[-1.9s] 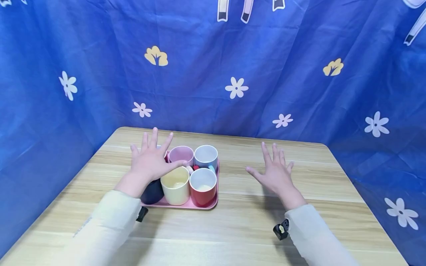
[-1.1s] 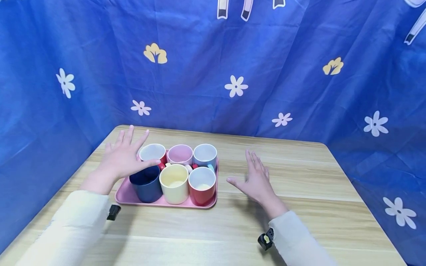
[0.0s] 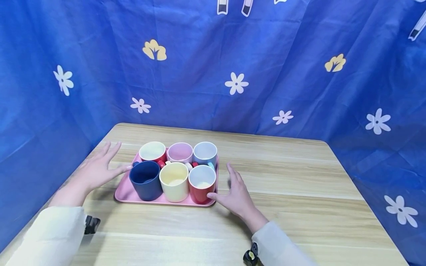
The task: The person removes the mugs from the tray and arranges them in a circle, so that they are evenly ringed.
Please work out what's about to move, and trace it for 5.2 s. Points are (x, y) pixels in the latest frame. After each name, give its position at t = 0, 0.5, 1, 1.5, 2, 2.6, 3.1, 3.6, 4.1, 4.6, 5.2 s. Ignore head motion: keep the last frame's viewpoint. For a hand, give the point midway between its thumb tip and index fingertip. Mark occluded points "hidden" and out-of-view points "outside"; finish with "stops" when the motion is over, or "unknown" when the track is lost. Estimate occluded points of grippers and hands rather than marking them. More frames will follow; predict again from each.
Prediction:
red mug with white interior: (202, 183) (202, 183) (202, 183) (202, 183) (203, 184) (203, 184) (208, 180) (226, 183) (244, 183) (256, 175) (261, 163)
left hand: (112, 153) (109, 163) (111, 172) (110, 179) (111, 181) stops
right hand: (206, 178) (199, 182) (194, 184) (192, 184) (192, 183) (191, 182) (197, 177) (214, 180) (235, 180) (247, 172) (252, 159)

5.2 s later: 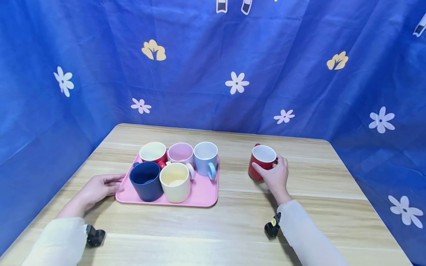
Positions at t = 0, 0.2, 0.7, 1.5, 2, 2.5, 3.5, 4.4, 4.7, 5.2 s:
red mug with white interior: (262, 163) (264, 159) (272, 155) stops
right hand: (253, 159) (255, 155) (263, 151) (265, 149) (264, 150) (266, 150) (238, 154) (182, 170) (171, 175) (161, 177)

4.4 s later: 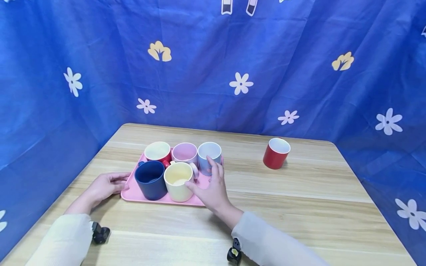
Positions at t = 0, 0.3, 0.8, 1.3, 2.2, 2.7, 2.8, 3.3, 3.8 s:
cream mug: (179, 182) (179, 182) (179, 182) (179, 181) (185, 168) (204, 169) (209, 170) (236, 172) (259, 179)
right hand: (186, 169) (175, 173) (165, 175) (164, 176) (172, 162) (192, 163) (198, 162) (226, 165) (250, 172)

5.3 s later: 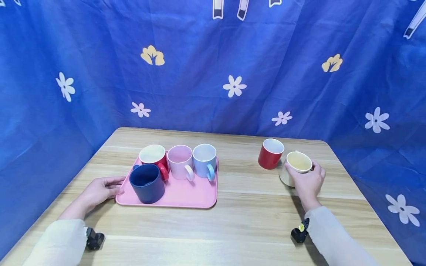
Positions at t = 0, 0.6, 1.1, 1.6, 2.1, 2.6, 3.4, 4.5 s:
right hand: (288, 163) (287, 158) (285, 158) (284, 158) (291, 154) (298, 136) (239, 134) (162, 164)

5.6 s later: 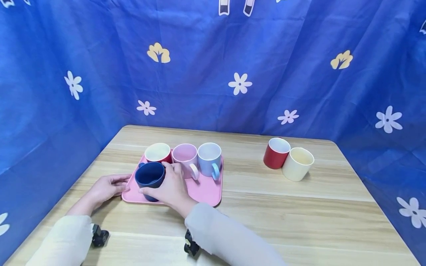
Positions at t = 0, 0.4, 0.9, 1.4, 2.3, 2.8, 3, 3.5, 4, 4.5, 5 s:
navy blue mug: (151, 181) (152, 181) (153, 181) (156, 182) (191, 190) (220, 190) (231, 187) (248, 178) (254, 168) (256, 162) (257, 160)
right hand: (139, 177) (139, 176) (141, 175) (143, 177) (182, 185) (210, 185) (220, 181) (239, 172) (245, 163) (246, 156) (247, 155)

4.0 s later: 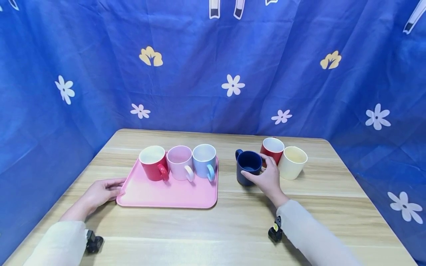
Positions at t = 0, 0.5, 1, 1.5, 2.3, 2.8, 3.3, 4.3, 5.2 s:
navy blue mug: (249, 168) (251, 162) stops
right hand: (239, 163) (241, 157) (242, 155) (243, 154) (245, 154) (240, 152) (218, 161) (197, 173) (207, 172)

